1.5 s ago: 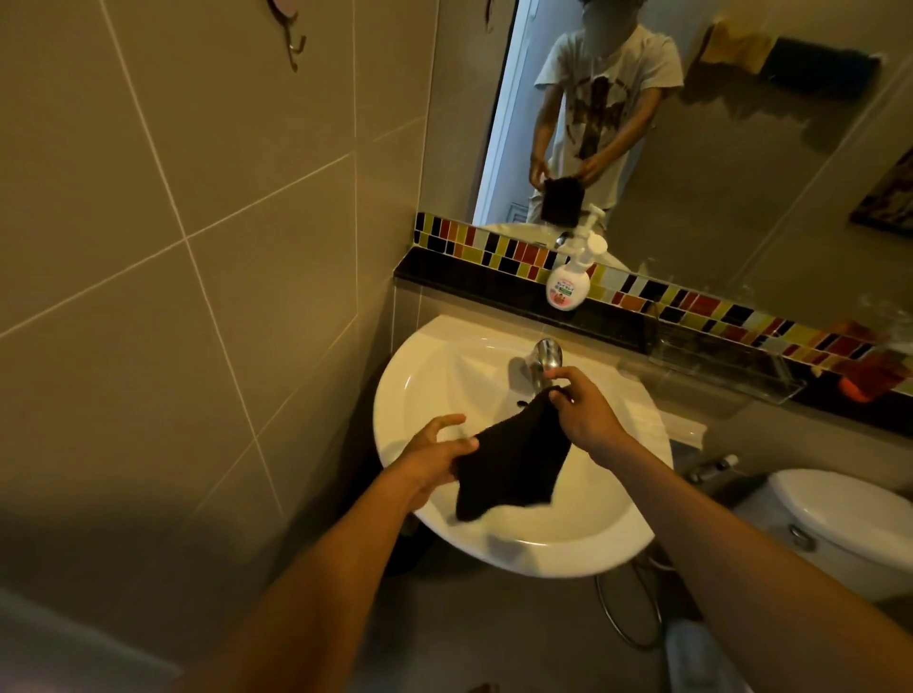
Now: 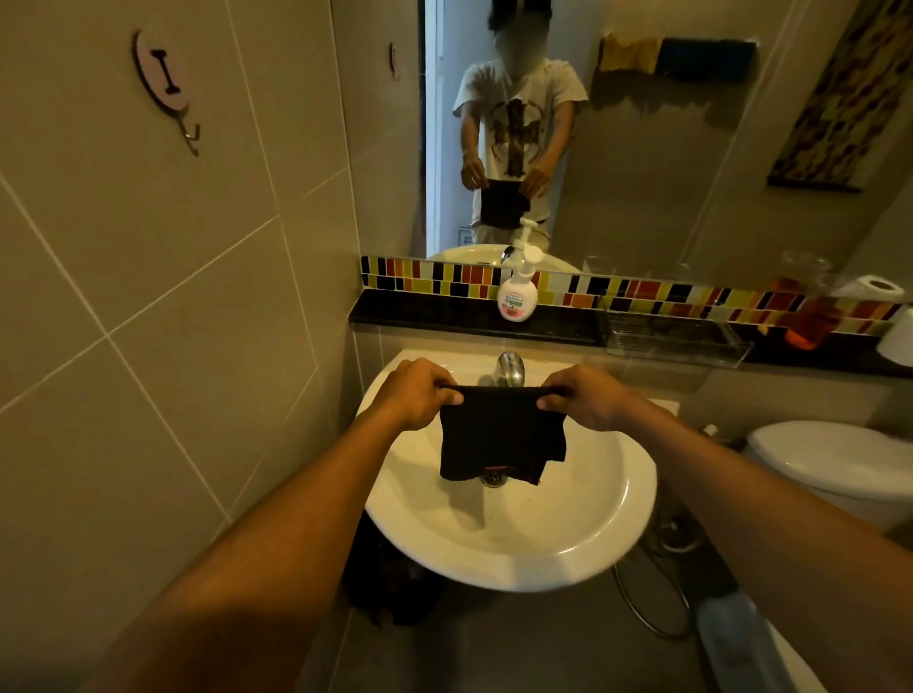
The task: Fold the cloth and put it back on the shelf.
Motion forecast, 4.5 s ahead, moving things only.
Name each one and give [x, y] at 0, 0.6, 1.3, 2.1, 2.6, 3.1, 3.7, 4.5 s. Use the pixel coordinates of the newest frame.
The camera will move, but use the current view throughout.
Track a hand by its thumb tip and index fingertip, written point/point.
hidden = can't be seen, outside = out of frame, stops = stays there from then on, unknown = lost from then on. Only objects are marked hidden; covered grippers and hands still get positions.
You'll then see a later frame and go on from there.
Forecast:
black cloth: [499, 433] [616, 400] [671, 316] [635, 329] [644, 329] stops
left hand: [459, 395]/[458, 390] [587, 347]/[587, 344] [653, 269]/[651, 271] [626, 310]/[619, 311] [616, 308]/[607, 316] [541, 383]/[533, 375] [484, 549]/[477, 524] [479, 565]/[479, 545]
right hand: [540, 401]/[537, 401] [670, 359]/[658, 356] [717, 271]/[715, 280] [665, 311]/[660, 321] [647, 305]/[644, 316] [595, 366]/[591, 369] [550, 525]/[552, 518] [557, 551]/[557, 548]

